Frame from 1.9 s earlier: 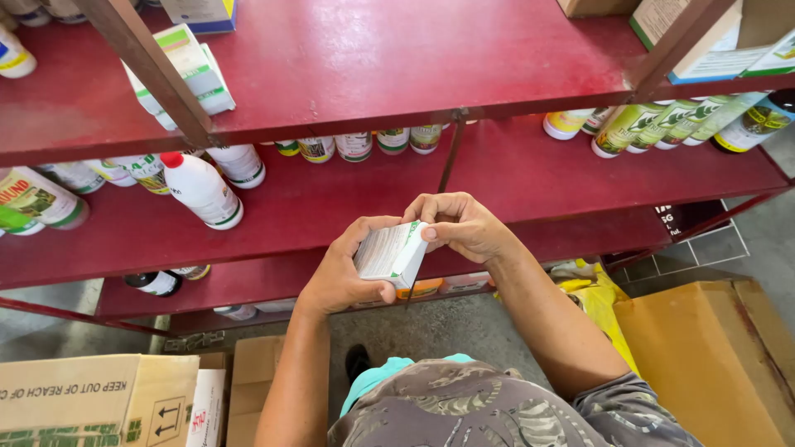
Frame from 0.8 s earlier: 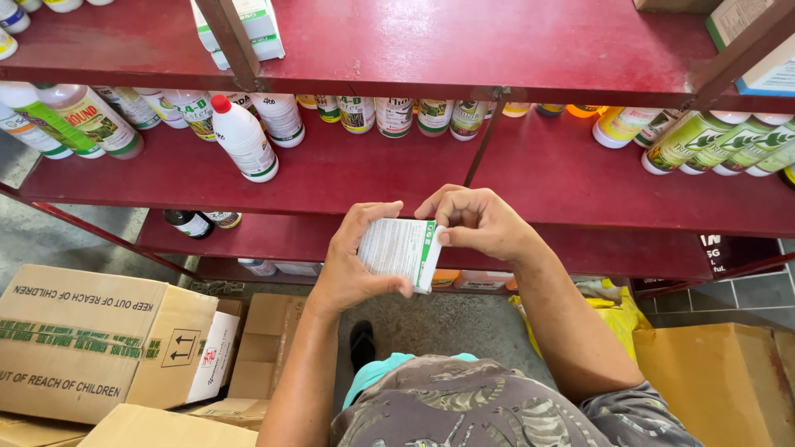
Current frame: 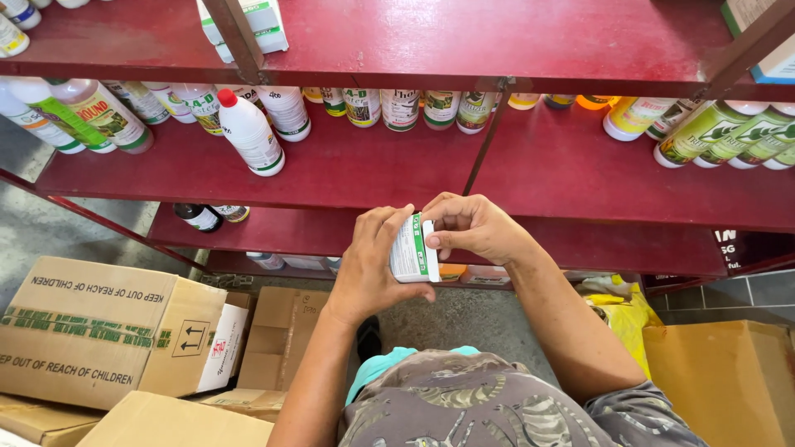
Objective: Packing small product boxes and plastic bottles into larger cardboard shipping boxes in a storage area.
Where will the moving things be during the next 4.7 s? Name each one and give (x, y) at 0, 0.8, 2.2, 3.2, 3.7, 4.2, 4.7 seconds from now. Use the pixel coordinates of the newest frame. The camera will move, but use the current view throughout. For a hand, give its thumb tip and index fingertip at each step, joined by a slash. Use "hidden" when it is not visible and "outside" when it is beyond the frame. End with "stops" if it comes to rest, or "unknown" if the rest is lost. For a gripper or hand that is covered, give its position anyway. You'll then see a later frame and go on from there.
white and green product box: (414, 250) (410, 253) (396, 243) (362, 118) outside outside outside
left hand: (433, 297)/(410, 207) (432, 297)/(408, 214) (427, 275)/(380, 201) (410, 203)/(307, 84) (176, 52)/(165, 10) outside outside
right hand: (432, 239)/(419, 225) (426, 225)/(427, 222) (414, 222)/(398, 205) (398, 155)/(390, 115) outside outside (273, 19)/outside

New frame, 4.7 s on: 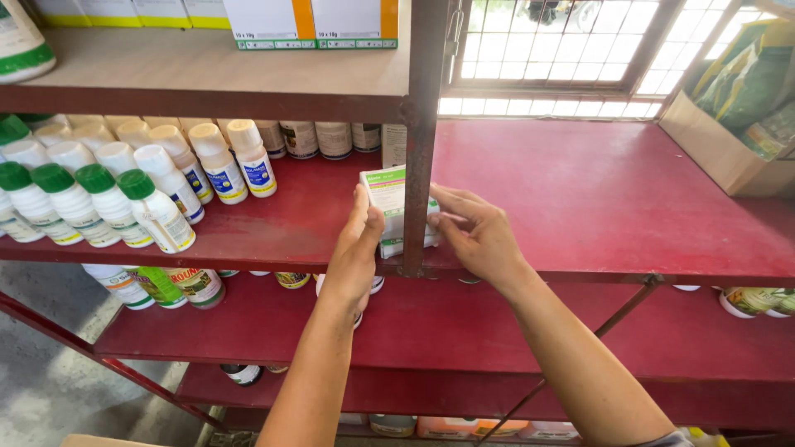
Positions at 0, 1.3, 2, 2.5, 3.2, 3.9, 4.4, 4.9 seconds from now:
white and green product box: (395, 201) (421, 187) (436, 209) stops
left hand: (373, 208)/(363, 185) (384, 193)/(379, 183) (439, 252)/(371, 217) outside outside unknown
right hand: (434, 216)/(426, 182) (449, 230)/(455, 171) (483, 271)/(525, 203) outside/(665, 393) outside outside outside outside

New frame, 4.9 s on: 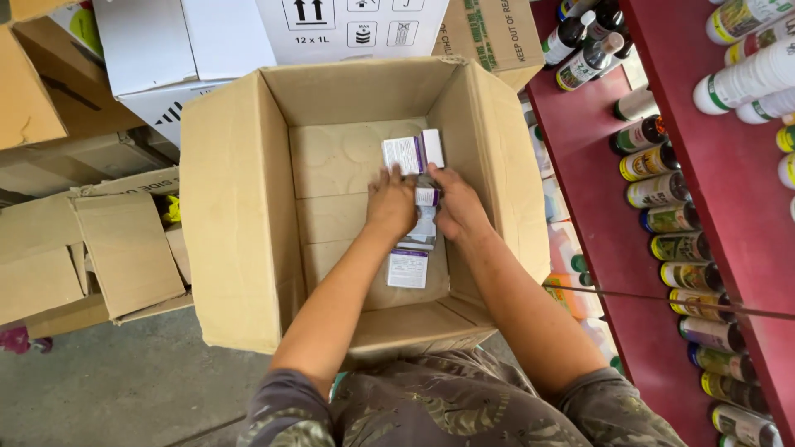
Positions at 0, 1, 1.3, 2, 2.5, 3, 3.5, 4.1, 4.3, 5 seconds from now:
white and purple ProGibb box: (424, 196) (345, 223) (387, 267) (689, 313) outside outside outside outside outside outside
left hand: (417, 212)/(408, 170) (344, 233)/(352, 175) (332, 223)/(408, 227) (615, 250)/(643, 220) outside outside outside outside outside outside
right hand: (433, 167)/(427, 169) (380, 262)/(387, 209) (425, 296)/(449, 250) (672, 340)/(718, 308) outside outside outside outside outside outside

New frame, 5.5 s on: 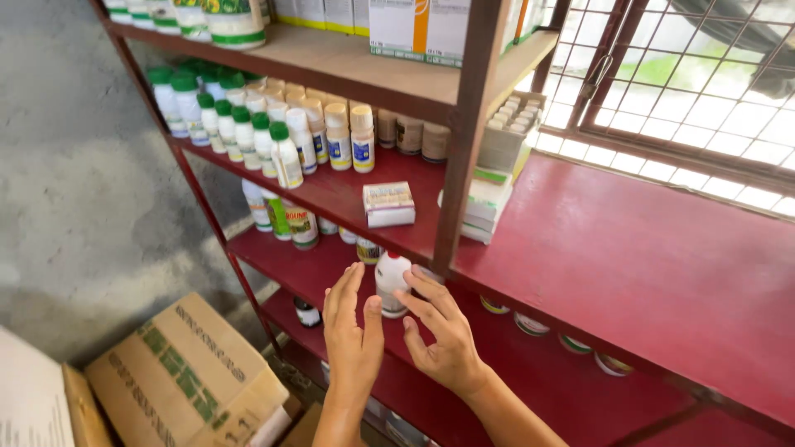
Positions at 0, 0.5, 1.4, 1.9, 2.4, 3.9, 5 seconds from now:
left hand: (374, 294)/(357, 263) outside/(380, 415) outside outside outside outside outside
right hand: (408, 319)/(398, 293) outside/(412, 430) outside outside outside outside outside

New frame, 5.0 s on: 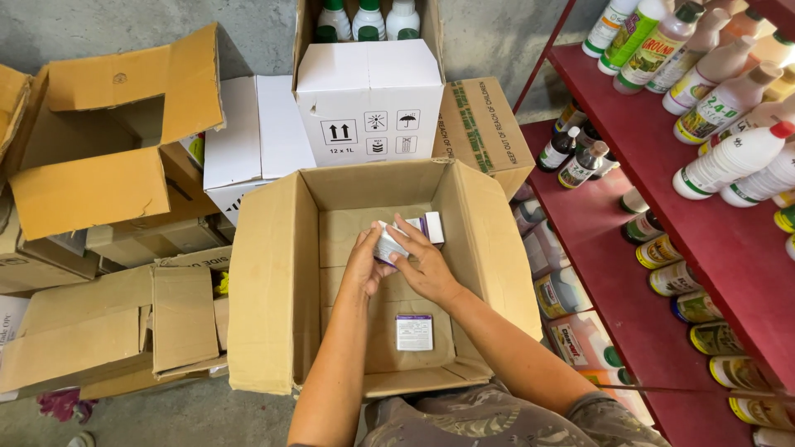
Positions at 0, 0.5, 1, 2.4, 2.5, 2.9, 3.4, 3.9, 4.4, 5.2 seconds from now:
white and purple ProGibb box: (391, 245) (397, 229) (430, 231) (679, 236) (703, 229) outside outside outside hidden hidden
left hand: (373, 226)/(385, 229) (373, 215)/(389, 208) (438, 248)/(414, 198) (635, 205)/(655, 211) (662, 201)/(678, 204) (755, 132)/(754, 134) outside outside (780, 133)/(779, 79) (637, 232)/(625, 186)
right hand: (393, 256)/(387, 227) (411, 245)/(421, 212) (440, 265)/(440, 225) (735, 284)/(783, 210) (753, 269)/(790, 210) outside outside outside outside (650, 235)/(680, 189)

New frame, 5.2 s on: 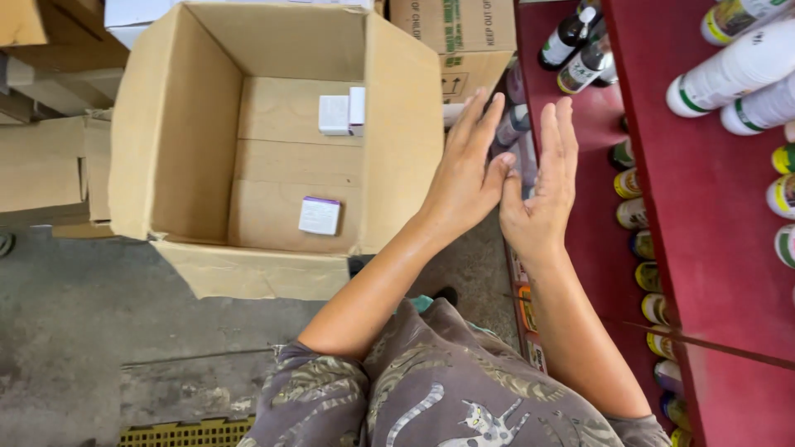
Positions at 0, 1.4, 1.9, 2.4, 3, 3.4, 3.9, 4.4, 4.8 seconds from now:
white and purple ProGibb box: (320, 216) (310, 214) (199, 139) (185, 161) (188, 177) (212, 206) (319, 185) (615, 153) outside
left hand: (506, 159)/(498, 96) (310, 210)/(307, 202) (218, 167)/(200, 154) (201, 195)/(167, 144) (210, 216)/(151, 142) (237, 237)/(202, 166) (321, 221)/(291, 147) (541, 205)/(562, 124) outside
right hand: (513, 164)/(550, 107) (328, 222)/(330, 191) (250, 216)/(234, 173) (262, 211)/(246, 184) (262, 216)/(264, 161) (261, 239)/(256, 166) (349, 222)/(373, 150) (566, 197)/(671, 130) outside

